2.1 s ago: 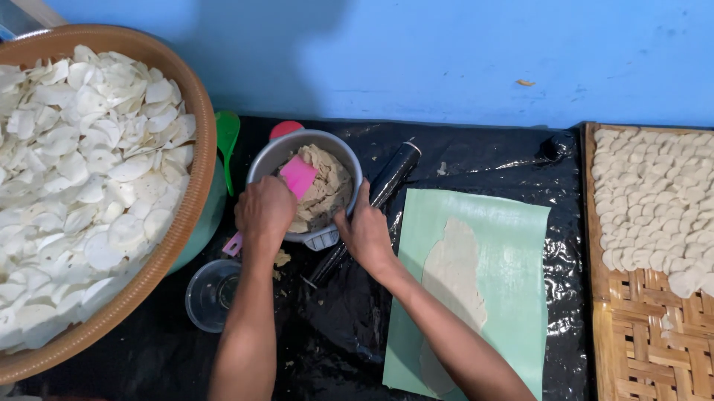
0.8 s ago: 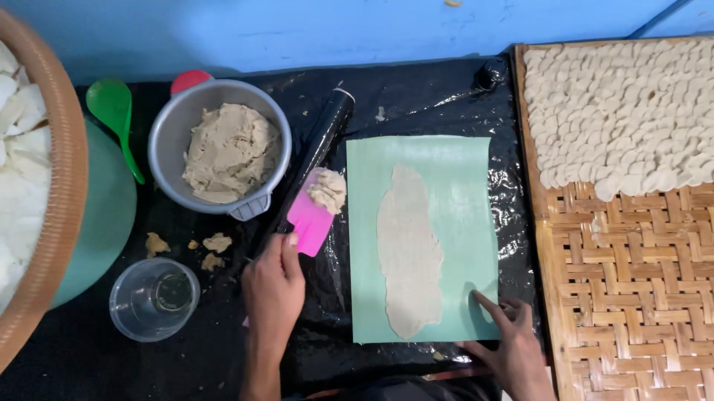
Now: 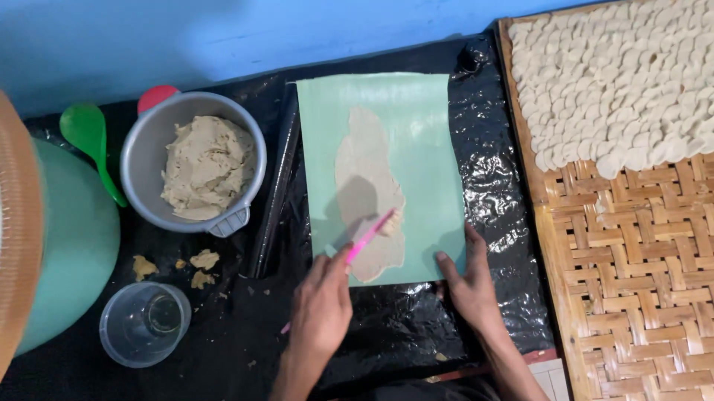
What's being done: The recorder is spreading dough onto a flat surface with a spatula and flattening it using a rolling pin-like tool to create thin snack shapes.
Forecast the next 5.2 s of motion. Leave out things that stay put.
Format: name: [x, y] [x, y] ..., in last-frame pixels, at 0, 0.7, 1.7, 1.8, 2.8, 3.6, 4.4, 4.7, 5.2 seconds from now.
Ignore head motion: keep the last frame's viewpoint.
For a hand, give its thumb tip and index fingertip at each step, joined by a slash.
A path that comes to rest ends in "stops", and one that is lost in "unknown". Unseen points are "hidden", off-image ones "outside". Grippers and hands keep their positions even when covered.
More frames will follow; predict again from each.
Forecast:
pink plastic spatula: [355, 252] [366, 260] [384, 265] [384, 264] [222, 156] [220, 170] stops
black rolling pin: [278, 184] [278, 184] [278, 184] [278, 184] [278, 184] [293, 178] [390, 253] [395, 240] [393, 222]
left hand: [343, 272]/[346, 248] [355, 305]/[377, 242] [380, 300]/[387, 250] [379, 301]/[386, 250] [228, 183]/[224, 153] [308, 245]/[265, 220] [382, 272]/[365, 231] [384, 233]/[362, 195] [389, 240]/[387, 204]
right hand: [440, 254]/[463, 224] [446, 244]/[462, 219] [445, 241]/[463, 218] [445, 241]/[463, 218] [443, 248]/[460, 224] [444, 251]/[463, 221] [437, 244]/[446, 205] [433, 210]/[437, 175] [446, 175]/[447, 160]

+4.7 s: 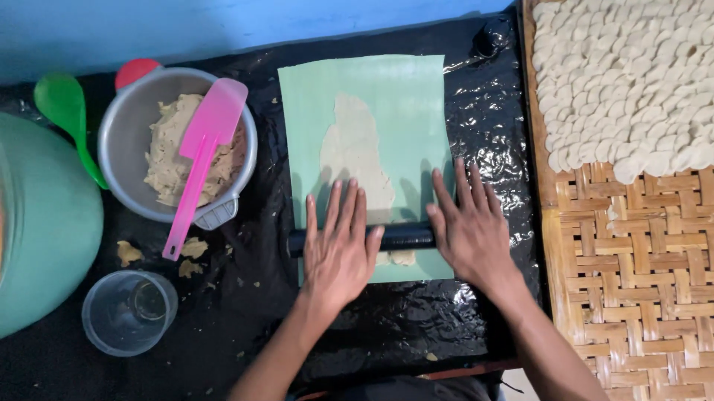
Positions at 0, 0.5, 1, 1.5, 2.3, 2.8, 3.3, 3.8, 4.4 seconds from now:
black rolling pin: [390, 237] [389, 219] [380, 274] [384, 236] [388, 235] [388, 242] [391, 267] [390, 236] [398, 269]
left hand: [379, 230]/[357, 189] [384, 236]/[383, 199] [378, 290]/[377, 252] [387, 252]/[383, 203] [365, 251]/[383, 213] [384, 272]/[379, 225] [377, 285]/[376, 250] [389, 253]/[371, 206] [370, 297]/[380, 267]
right hand: [432, 208]/[439, 170] [448, 172]/[450, 155] [431, 285]/[440, 249] [433, 238]/[440, 197] [441, 227]/[448, 199] [441, 245]/[455, 205] [445, 288]/[440, 258] [437, 211]/[440, 180] [439, 283]/[445, 246]

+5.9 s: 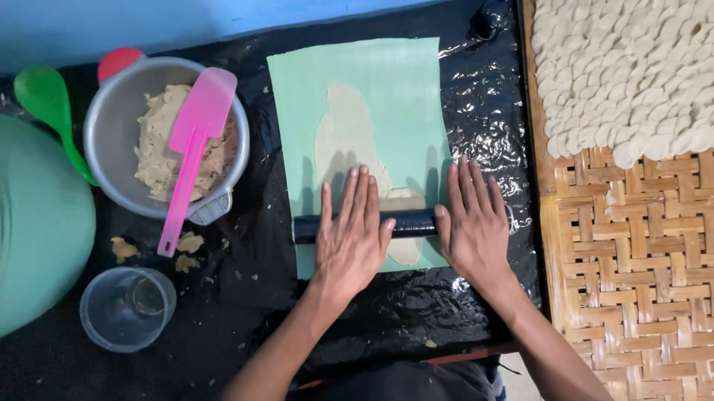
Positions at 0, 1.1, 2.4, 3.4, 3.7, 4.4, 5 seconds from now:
black rolling pin: [402, 224] [402, 240] [405, 204] [410, 204] [410, 171] [408, 201] [407, 249]
light green plastic sheet: [364, 158] [364, 158] [364, 158] [364, 158] [364, 158] [364, 158] [380, 207]
left hand: [392, 221]/[368, 177] [392, 243]/[367, 198] [380, 180]/[363, 141] [388, 203]/[363, 163] [392, 133]/[358, 89] [392, 225]/[382, 189] [388, 269]/[389, 236]
right hand: [439, 206]/[453, 165] [429, 233]/[445, 191] [426, 175]/[434, 137] [430, 199]/[444, 158] [427, 125]/[443, 86] [426, 165]/[464, 121] [459, 136]/[461, 101]

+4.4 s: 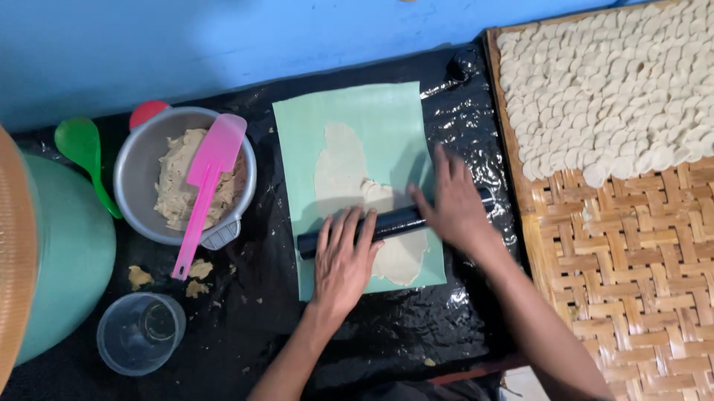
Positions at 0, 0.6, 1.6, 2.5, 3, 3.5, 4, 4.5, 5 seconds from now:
black rolling pin: [396, 222] [398, 265] [396, 198] [389, 269] [390, 243] [390, 239] [391, 245] [392, 204] [394, 197]
light green plastic sheet: [359, 189] [372, 225] [367, 226] [367, 226] [367, 226] [367, 226] [367, 226] [367, 226] [373, 223]
left hand: [382, 245]/[371, 211] [380, 287]/[379, 255] [385, 146]/[352, 106] [372, 285]/[362, 249] [381, 232]/[363, 187] [377, 232]/[352, 193] [378, 238]/[355, 198] [389, 162]/[356, 121] [398, 190]/[375, 155]
right hand: [411, 189]/[443, 148] [439, 161]/[439, 131] [422, 148]/[437, 114] [417, 275]/[426, 241] [412, 234]/[432, 191] [413, 228]/[432, 188] [411, 244]/[429, 203] [410, 171]/[425, 132] [431, 138]/[440, 120]

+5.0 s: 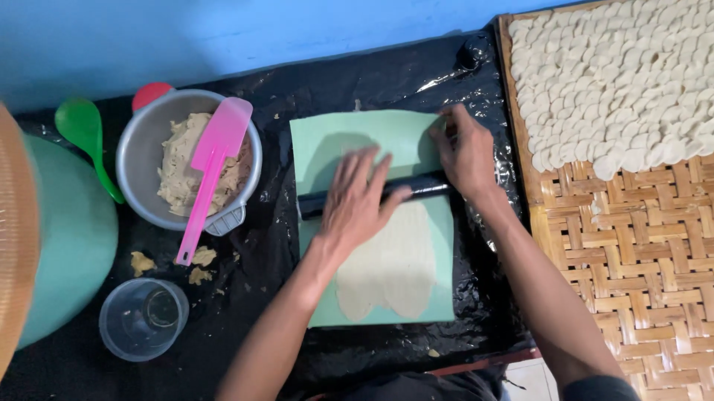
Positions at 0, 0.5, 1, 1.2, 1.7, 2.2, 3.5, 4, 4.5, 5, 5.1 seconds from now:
pink plastic spatula: [213, 173] [213, 173] [213, 173] [213, 173] [213, 173] [213, 173] [156, 180] [179, 157] [193, 166] [283, 241] [311, 246]
black rolling pin: [396, 190] [387, 197] [390, 214] [395, 240] [396, 269] [280, 218] [278, 232] stops
light green plastic sheet: [375, 217] [366, 188] [369, 189] [369, 189] [369, 189] [390, 204] [371, 188] stops
left hand: [401, 182]/[378, 148] [377, 215]/[372, 184] [381, 208]/[357, 170] [385, 261]/[367, 218] [374, 287]/[366, 252] [287, 267]/[261, 251] [143, 186]/[147, 187] [166, 153]/[168, 162] [184, 166]/[186, 169] [273, 255]/[271, 246] [302, 262]/[299, 251]
right hand: [434, 131]/[443, 113] [419, 159]/[452, 114] [434, 204]/[451, 165] [439, 251]/[458, 214] [453, 305]/[467, 292] [460, 291]/[451, 281] [238, 178]/[258, 138] [234, 183]/[262, 136] [231, 179]/[266, 139] [447, 259]/[458, 236] [464, 280]/[480, 268]

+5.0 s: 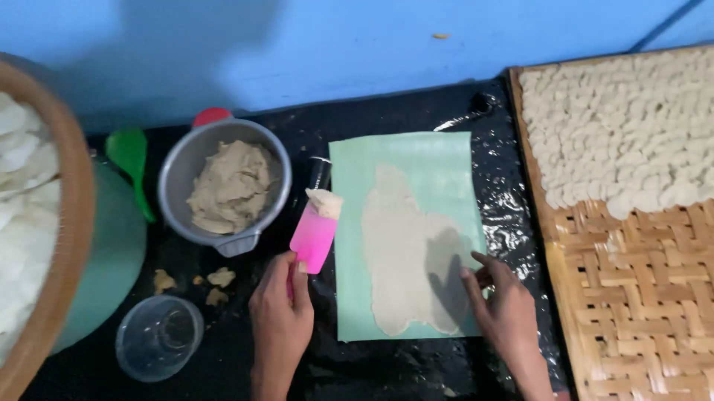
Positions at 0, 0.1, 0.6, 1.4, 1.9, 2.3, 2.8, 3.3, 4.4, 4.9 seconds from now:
pink plastic spatula: [308, 252] [333, 258] [399, 269] [387, 274] [397, 279] [248, 189] [233, 195] stops
black rolling pin: [316, 184] [316, 184] [316, 184] [316, 184] [316, 184] [316, 184] [297, 228] [375, 252] [406, 279] [411, 274]
left hand: [299, 264]/[297, 256] [325, 272]/[322, 262] [396, 289]/[416, 254] [379, 300]/[410, 261] [399, 306]/[420, 268] [257, 217]/[261, 177] [304, 245]/[288, 240] [362, 288]/[349, 250] [389, 315]/[420, 280] [413, 292]/[412, 258]
right hand: [462, 276]/[472, 255] [479, 299]/[493, 288] [473, 288]/[477, 265] [463, 294]/[473, 264] [460, 293]/[471, 264] [455, 294]/[465, 264] [453, 295]/[463, 265] [451, 292]/[462, 262] [452, 296]/[477, 258] [461, 291]/[472, 251]

